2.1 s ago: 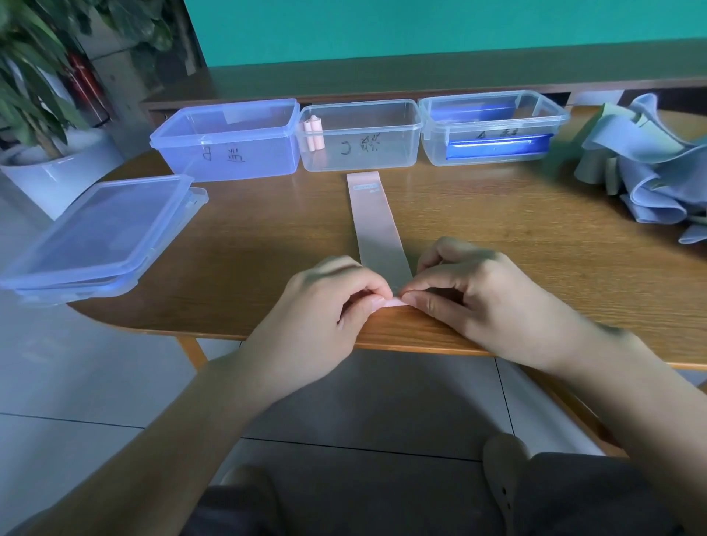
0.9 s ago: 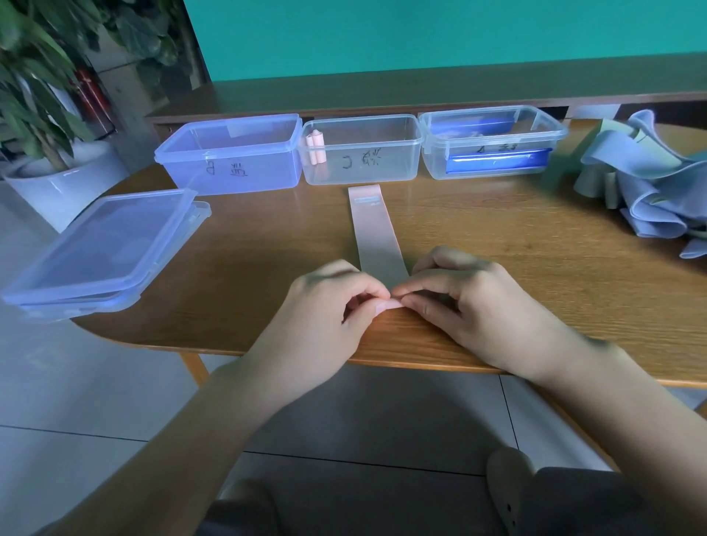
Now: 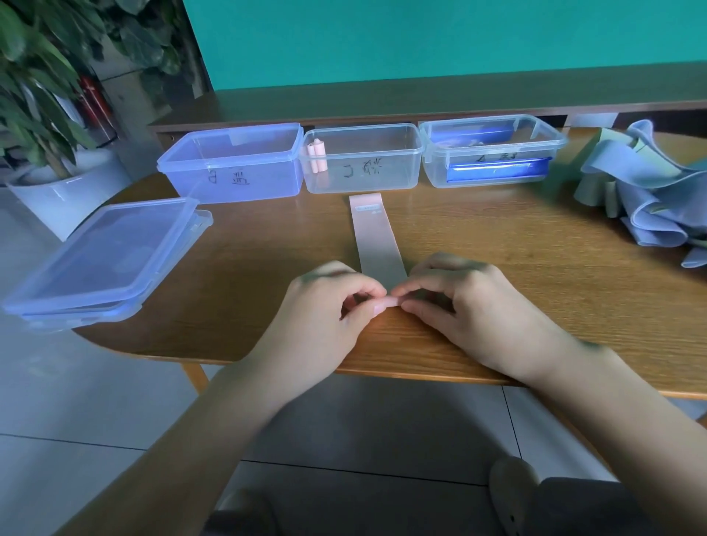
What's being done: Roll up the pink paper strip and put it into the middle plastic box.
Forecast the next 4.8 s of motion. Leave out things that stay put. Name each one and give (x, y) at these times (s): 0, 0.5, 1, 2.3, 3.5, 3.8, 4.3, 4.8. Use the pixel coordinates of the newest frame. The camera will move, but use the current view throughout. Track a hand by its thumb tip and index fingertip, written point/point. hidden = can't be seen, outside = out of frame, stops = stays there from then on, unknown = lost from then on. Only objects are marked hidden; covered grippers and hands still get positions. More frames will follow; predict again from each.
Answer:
left hand: (386, 299)/(387, 292) (381, 296)/(386, 295) (386, 289)/(389, 286) (388, 307)/(387, 299) (381, 293)/(379, 279) (380, 294)/(381, 281) (384, 281)/(383, 265) (371, 274)/(378, 262)
right hand: (404, 300)/(392, 295) (404, 294)/(394, 289) (402, 285)/(389, 285) (407, 309)/(394, 300) (401, 297)/(390, 283) (398, 289)/(388, 278) (394, 282)/(388, 267) (399, 273)/(392, 256)

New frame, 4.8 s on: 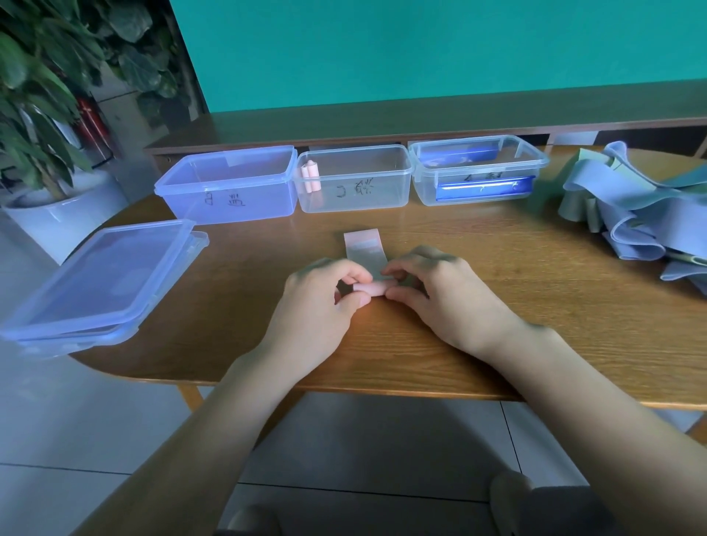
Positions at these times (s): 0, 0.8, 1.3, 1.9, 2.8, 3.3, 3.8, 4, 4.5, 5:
pink paper strip: (368, 265) (372, 288) (370, 282) (372, 276) (371, 261) (370, 248) (370, 234) (377, 220) (357, 164) (333, 171)
left hand: (364, 292)/(370, 280) (362, 303)/(365, 301) (365, 299)/(369, 284) (362, 287)/(368, 273) (357, 268)/(366, 245) (371, 256)/(365, 232) (374, 237)/(379, 221) (375, 221)/(379, 213) (348, 169)/(344, 156) (316, 174)/(306, 169)
right hand: (391, 291)/(384, 275) (387, 310)/(380, 305) (386, 296)/(377, 283) (391, 289)/(376, 272) (389, 271)/(377, 254) (381, 256)/(373, 227) (383, 235)/(379, 229) (387, 226)/(384, 217) (367, 157)/(365, 156) (330, 156)/(342, 164)

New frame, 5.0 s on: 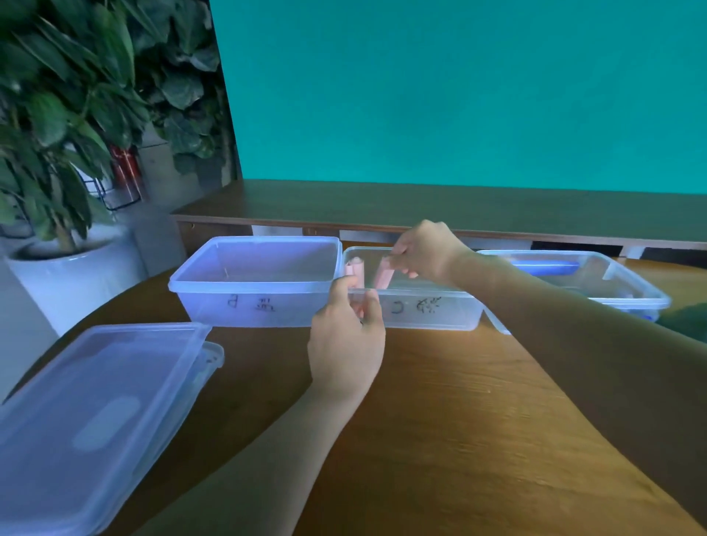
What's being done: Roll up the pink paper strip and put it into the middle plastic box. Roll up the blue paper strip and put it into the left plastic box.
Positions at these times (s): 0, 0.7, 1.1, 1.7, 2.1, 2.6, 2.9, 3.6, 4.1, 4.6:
blue paper strip: (701, 328) (701, 328) (701, 328) (701, 328) (701, 328) (701, 328) outside outside (585, 333) (502, 337)
left hand: (372, 289)/(357, 277) (376, 292)/(358, 272) (375, 292)/(357, 272) (394, 298)/(378, 273) (557, 387)/(536, 355) outside outside outside (704, 318)/outside outside
right hand: (384, 259)/(396, 268) (373, 260)/(382, 270) (378, 261)/(388, 272) (418, 257)/(432, 257) (637, 395)/(641, 417) outside outside outside outside outside

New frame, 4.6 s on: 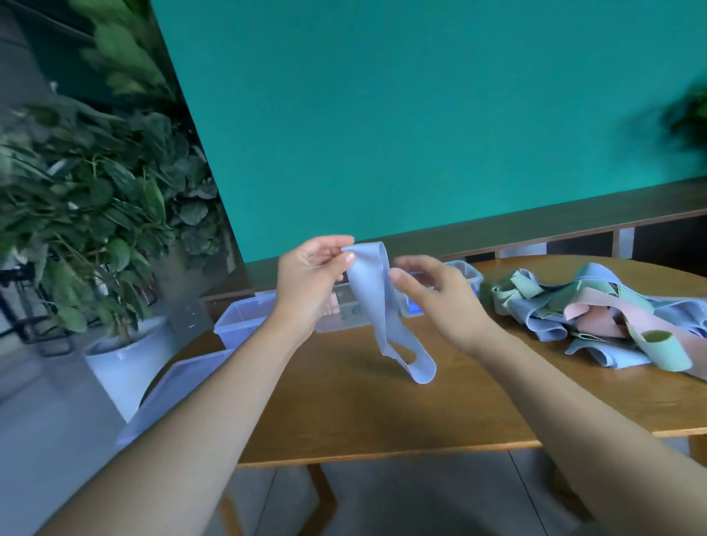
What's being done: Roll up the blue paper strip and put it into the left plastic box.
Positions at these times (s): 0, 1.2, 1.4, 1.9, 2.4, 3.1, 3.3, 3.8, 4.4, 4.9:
blue paper strip: (383, 312) (277, 351) (298, 347) (314, 363) (329, 343) (343, 389) (359, 416) (368, 412) (373, 409) (361, 346)
left hand: (349, 258)/(350, 244) (250, 298)/(254, 260) (263, 307)/(262, 257) (287, 243)/(286, 235) (295, 255)/(283, 228) (307, 256)/(305, 257) (320, 294)/(319, 296) (339, 318)/(340, 315) (347, 317)/(348, 314) (342, 250)/(345, 260)
right hand: (396, 268)/(393, 265) (305, 252)/(300, 252) (297, 235)/(292, 238) (307, 241)/(306, 245) (320, 223)/(319, 227) (324, 258)/(328, 241) (339, 298)/(339, 279) (359, 318)/(359, 308) (363, 317)/(366, 311) (351, 255)/(353, 249)

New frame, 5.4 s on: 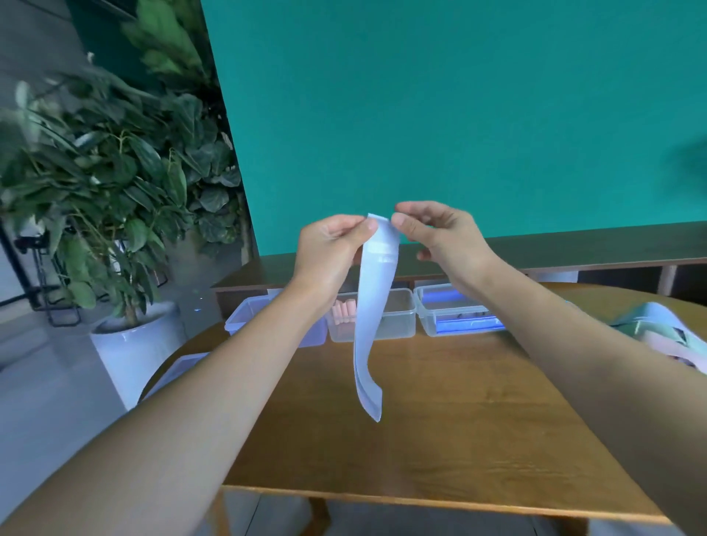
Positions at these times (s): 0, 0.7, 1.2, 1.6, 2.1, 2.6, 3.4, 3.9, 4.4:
blue paper strip: (369, 315) (393, 408) (385, 429) (386, 423) (380, 414) (379, 410) (375, 409) stops
left hand: (374, 226)/(373, 224) (365, 260)/(363, 258) (362, 334)/(363, 330) (360, 338)/(360, 335) (353, 338)/(352, 333) (342, 360)/(344, 351) (388, 484)/(385, 477) (383, 468)/(375, 474) (379, 466)/(384, 468)
right hand: (397, 217)/(396, 212) (391, 260)/(391, 263) (386, 334)/(391, 338) (382, 335)/(383, 340) (378, 345)/(380, 344) (384, 382)/(384, 375) (405, 488)/(402, 477) (399, 470)/(408, 475) (401, 465)/(396, 463)

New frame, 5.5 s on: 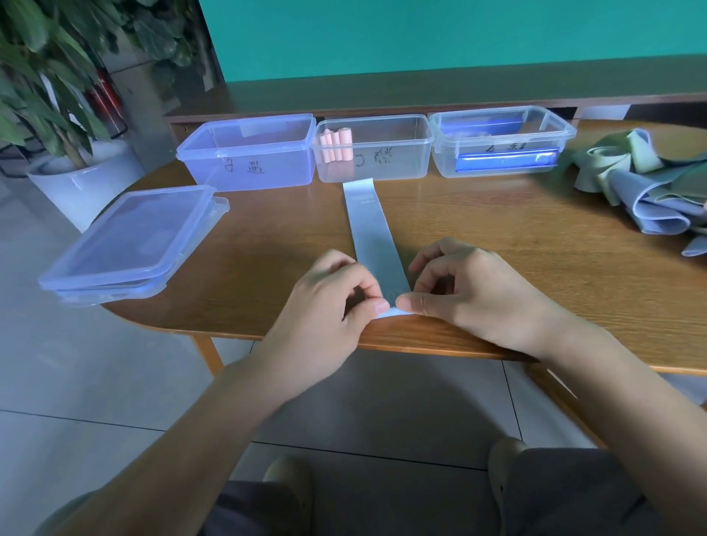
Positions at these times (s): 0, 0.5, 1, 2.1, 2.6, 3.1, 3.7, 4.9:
blue paper strip: (373, 245) (373, 242) (373, 240) (371, 232) (371, 230) (369, 226) (368, 222) (374, 249)
left hand: (379, 299)/(374, 302) (386, 306)/(387, 305) (379, 294)/(383, 295) (376, 286)/(381, 280) (370, 283)/(373, 273) (366, 269)/(371, 260) (368, 261)/(369, 251) (358, 271)/(362, 274)
right hand: (399, 302)/(420, 308) (400, 300)/(409, 296) (405, 296)/(401, 299) (400, 278)/(389, 279) (393, 279)/(387, 272) (395, 268)/(383, 258) (391, 260)/(376, 253) (389, 287)/(387, 282)

